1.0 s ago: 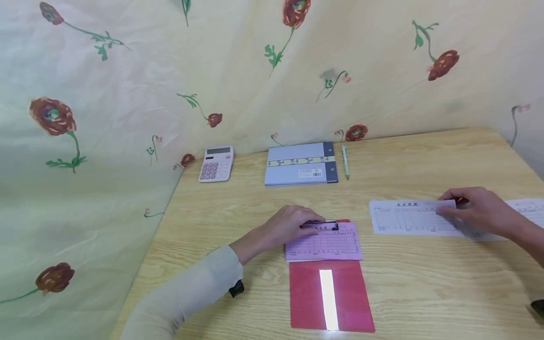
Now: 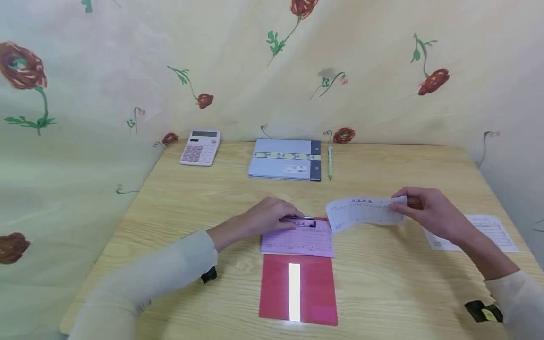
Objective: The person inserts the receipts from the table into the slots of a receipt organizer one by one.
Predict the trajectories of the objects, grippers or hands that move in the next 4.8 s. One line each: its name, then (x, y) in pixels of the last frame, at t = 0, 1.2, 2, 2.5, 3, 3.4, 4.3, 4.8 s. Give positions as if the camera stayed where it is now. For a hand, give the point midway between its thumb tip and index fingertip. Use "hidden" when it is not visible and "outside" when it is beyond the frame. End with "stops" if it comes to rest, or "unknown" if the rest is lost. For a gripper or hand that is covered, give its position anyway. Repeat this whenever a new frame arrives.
white paper receipt: (366, 212) (336, 255) (310, 249) (306, 245) (303, 243) (301, 239) stops
right hand: (399, 208) (361, 242) (340, 240) (335, 239) stops

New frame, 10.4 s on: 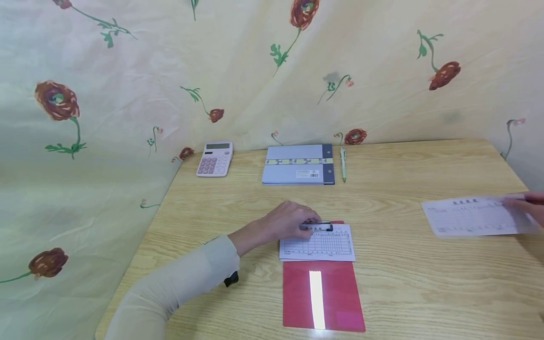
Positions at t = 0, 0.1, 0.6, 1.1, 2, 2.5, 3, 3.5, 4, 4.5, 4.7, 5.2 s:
white paper receipt: hidden hidden (433, 205) (398, 209) (353, 259) (336, 260) (333, 259) (320, 254) (319, 250) (317, 243) stops

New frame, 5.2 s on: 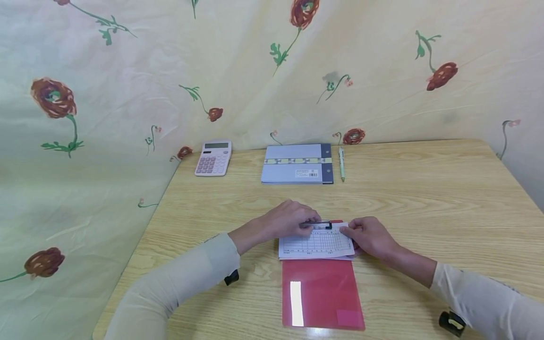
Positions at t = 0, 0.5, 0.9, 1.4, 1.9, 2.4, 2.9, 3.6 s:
white paper receipt: (316, 241) (316, 240) (316, 241) (316, 241) (316, 241) (316, 241) (316, 240) (323, 225)
red clipboard receipt organizer: (320, 274) (320, 274) (320, 274) (320, 274) (320, 274) (320, 273) (321, 272) (329, 253)
left hand: (324, 226) (324, 226) (324, 226) (323, 224) (307, 219) (305, 239) (303, 243) (311, 228)

